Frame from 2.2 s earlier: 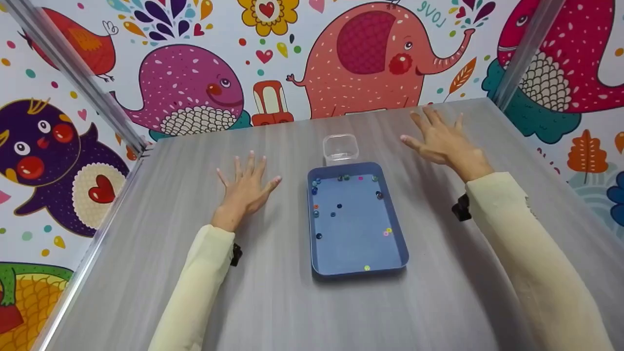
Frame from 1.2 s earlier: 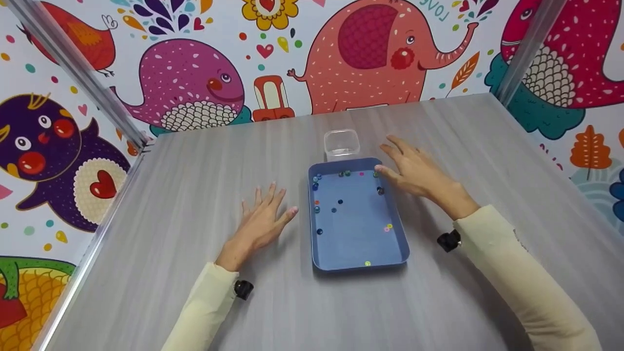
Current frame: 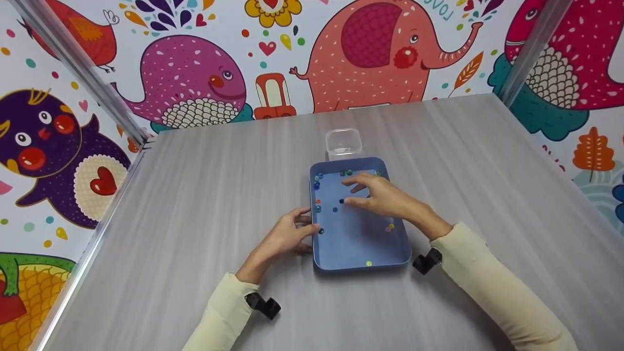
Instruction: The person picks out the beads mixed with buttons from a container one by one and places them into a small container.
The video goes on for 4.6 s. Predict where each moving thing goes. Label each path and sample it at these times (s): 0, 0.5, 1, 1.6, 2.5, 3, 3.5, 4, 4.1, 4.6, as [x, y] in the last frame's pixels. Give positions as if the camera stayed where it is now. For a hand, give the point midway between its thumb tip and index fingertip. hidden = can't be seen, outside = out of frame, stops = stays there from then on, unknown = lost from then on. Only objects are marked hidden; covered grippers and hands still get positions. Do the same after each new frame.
right hand: [342, 197] [335, 200] [331, 200] [324, 198] [320, 204] [319, 212] [319, 214] [318, 214] [317, 214] [317, 206]

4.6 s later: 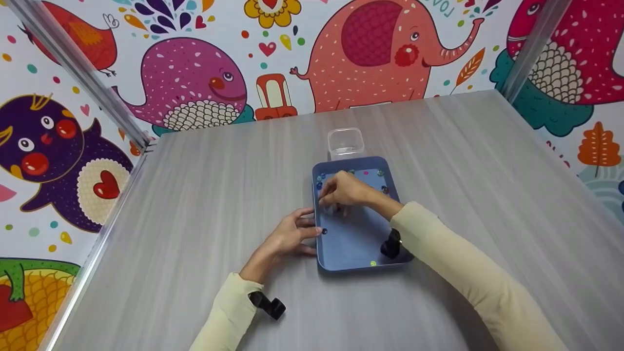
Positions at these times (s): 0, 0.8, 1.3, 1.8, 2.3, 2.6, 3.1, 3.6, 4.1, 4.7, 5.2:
light blue bead: [321, 203] [333, 181] [342, 166] [347, 153] [352, 147] [353, 145] [355, 145] hidden hidden hidden hidden
right hand: [320, 206] [332, 186] [341, 171] [347, 158] [352, 152] [354, 150] [355, 151] [356, 149] [351, 153] [341, 163] [331, 169]

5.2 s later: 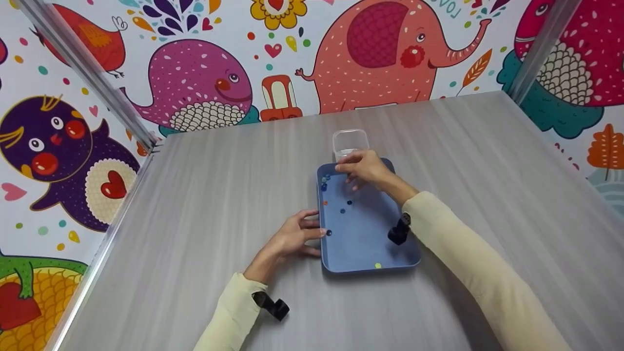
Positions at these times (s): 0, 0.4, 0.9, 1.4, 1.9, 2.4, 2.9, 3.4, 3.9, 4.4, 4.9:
dark blue bead: [325, 188] [325, 188] [325, 188] [325, 188] [325, 188] [325, 188] [324, 188] [325, 187] [327, 180] [334, 169] [343, 159]
right hand: [336, 171] [330, 177] [329, 180] [324, 187] [323, 190] [324, 191] [324, 191] [324, 191] [326, 187] [334, 174] [345, 163]

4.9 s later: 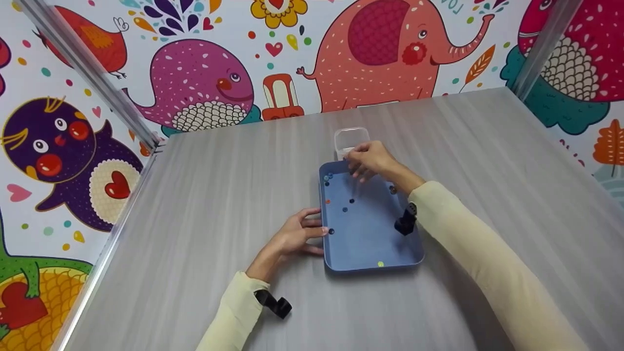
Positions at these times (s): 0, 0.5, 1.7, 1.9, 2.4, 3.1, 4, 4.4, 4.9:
dark blue bead: [345, 157] [353, 149] [360, 148] [359, 149] hidden hidden hidden hidden hidden
right hand: [347, 161] [354, 153] [361, 151] [360, 152] [357, 152] [346, 159] [331, 172] [328, 175] [326, 177]

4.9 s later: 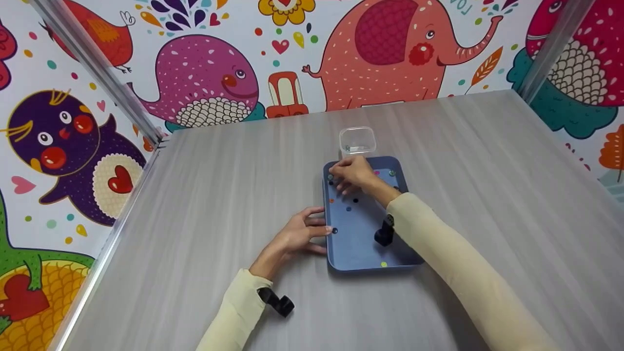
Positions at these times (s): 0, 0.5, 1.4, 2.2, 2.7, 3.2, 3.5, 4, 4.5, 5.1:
teal bead: [331, 177] [330, 178] [330, 178] [329, 177] [330, 177] [331, 174] [333, 170] [339, 162] [348, 153] [361, 146]
right hand: [331, 176] [330, 179] [328, 180] [329, 179] [329, 179] [331, 178] [333, 173] [339, 164] [349, 156] [361, 149]

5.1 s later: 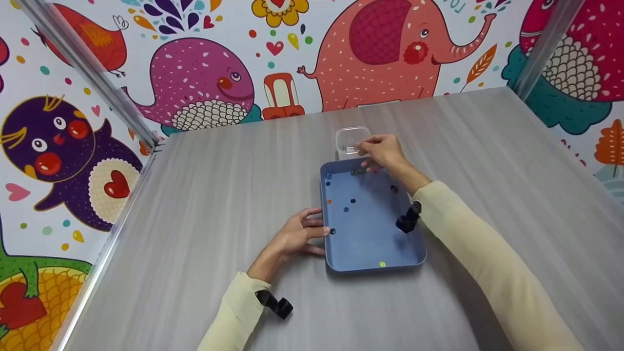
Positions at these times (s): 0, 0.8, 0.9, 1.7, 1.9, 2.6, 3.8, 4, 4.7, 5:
right hand: [357, 149] [364, 149] [364, 149] [361, 150] [359, 152] [350, 158] [337, 171] [335, 174] [331, 178] [330, 179]

